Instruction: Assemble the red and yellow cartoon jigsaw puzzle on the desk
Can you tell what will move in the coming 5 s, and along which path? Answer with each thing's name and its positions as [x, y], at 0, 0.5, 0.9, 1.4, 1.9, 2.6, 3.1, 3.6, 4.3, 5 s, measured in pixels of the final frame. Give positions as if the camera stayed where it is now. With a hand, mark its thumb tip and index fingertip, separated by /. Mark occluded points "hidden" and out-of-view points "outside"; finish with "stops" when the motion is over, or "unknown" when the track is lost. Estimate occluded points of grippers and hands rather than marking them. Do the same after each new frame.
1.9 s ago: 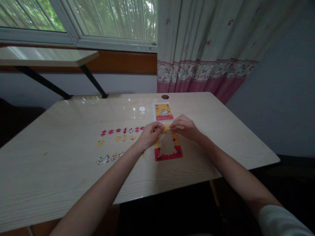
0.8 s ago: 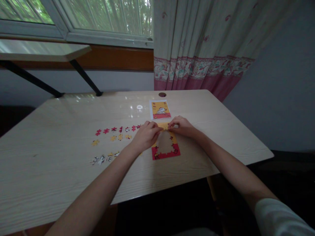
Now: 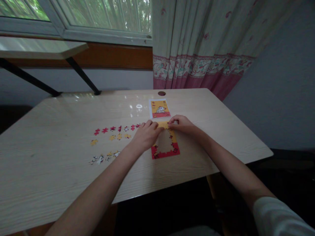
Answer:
plain yellow puzzle piece: [165, 127] [164, 128] [164, 128] [163, 125] [147, 122] [114, 144] [116, 145] stops
left hand: [158, 133]/[163, 130] [158, 134]/[162, 131] [158, 134]/[162, 131] [158, 126]/[159, 124] [144, 123]/[144, 122] [113, 144]/[111, 148] unknown
right hand: [169, 127]/[169, 126] [168, 130]/[168, 127] [168, 128]/[168, 127] [165, 123]/[167, 123] [167, 121]/[168, 121] [172, 124]/[171, 122] [171, 129]/[169, 124] [171, 129]/[169, 123] [172, 129]/[168, 123] [173, 134]/[169, 124]

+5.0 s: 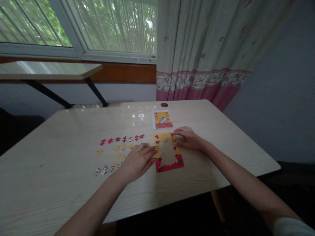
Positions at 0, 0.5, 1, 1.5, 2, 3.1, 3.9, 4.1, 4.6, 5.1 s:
left hand: [155, 160]/[159, 153] [154, 159]/[158, 153] [154, 159]/[157, 153] [149, 156]/[151, 147] [87, 159]/[89, 155] [102, 152]/[106, 152] [124, 148]/[125, 147] [122, 147]/[126, 145] [122, 147]/[124, 148] [126, 147]/[123, 149]

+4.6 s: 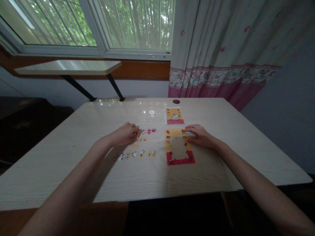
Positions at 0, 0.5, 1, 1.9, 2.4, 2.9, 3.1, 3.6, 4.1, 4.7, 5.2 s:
yellow puzzle piece with dark marking: [138, 140] [140, 138] [172, 131] [172, 139] [171, 140] [172, 141] stops
left hand: [136, 138]/[137, 139] [140, 138]/[137, 140] [169, 131]/[167, 129] [162, 140]/[166, 141] [163, 142]/[165, 144] [164, 144]/[168, 144] [165, 144]/[168, 144] [163, 145]/[169, 144] [136, 135]/[140, 134] [111, 139]/[114, 136] [112, 139]/[114, 137]
right hand: [187, 140]/[183, 131] [187, 140]/[183, 131] [176, 135]/[174, 129] [176, 142]/[176, 141] [175, 143]/[175, 140] [174, 144]/[174, 141] [174, 144]/[174, 142] [177, 144]/[176, 143] [187, 136]/[183, 131] stops

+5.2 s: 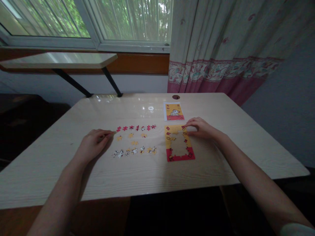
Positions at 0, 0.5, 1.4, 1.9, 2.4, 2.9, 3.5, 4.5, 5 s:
yellow puzzle piece with small mark: [120, 138] [120, 138] [127, 131] [173, 129] [172, 131] [171, 134] stops
left hand: [111, 136]/[113, 134] [118, 139]/[118, 136] [126, 132]/[125, 131] [169, 129]/[170, 127] [164, 131]/[166, 130] [164, 137]/[166, 138] [166, 139]/[169, 139] [164, 139]/[170, 136] unknown
right hand: [187, 134]/[184, 128] [187, 133]/[184, 127] [187, 132]/[184, 127] [177, 130]/[174, 123] [174, 134]/[174, 131] [173, 137]/[174, 135] [175, 137]/[172, 136] [186, 132]/[182, 127] [186, 132]/[182, 127]

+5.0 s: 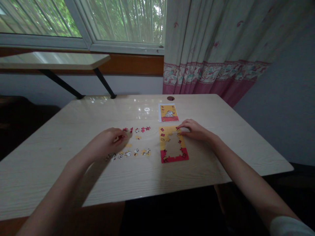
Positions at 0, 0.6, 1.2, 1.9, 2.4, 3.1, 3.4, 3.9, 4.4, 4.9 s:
plain yellow puzzle piece: [128, 146] [128, 146] [129, 146] [168, 131] [168, 133] [172, 131] [169, 130] [168, 131] [170, 135] [170, 136]
right hand: [181, 133]/[177, 128] [181, 133]/[177, 128] [181, 133]/[177, 128] [171, 135]/[170, 131] [173, 135]/[172, 133] [175, 131]/[175, 131] [173, 133]/[171, 129] [170, 137]/[169, 133] [173, 137]/[172, 134] [172, 138]/[172, 135]

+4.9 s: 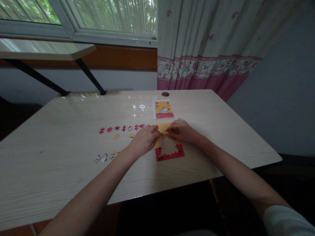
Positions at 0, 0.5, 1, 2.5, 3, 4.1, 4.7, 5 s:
yellow puzzle piece: [116, 137] [116, 137] [116, 137] [116, 137] [119, 137] [118, 138] [123, 139] [126, 139]
left hand: [157, 137]/[163, 135] [158, 137]/[163, 136] [156, 138]/[163, 135] [117, 138]/[116, 135] [118, 137]/[123, 135] [117, 138]/[119, 136] [122, 140]/[121, 140] [125, 141]/[125, 141]
right hand: [168, 135]/[167, 132] [169, 135]/[170, 135] [176, 129]/[173, 124] [176, 132]/[172, 124] stops

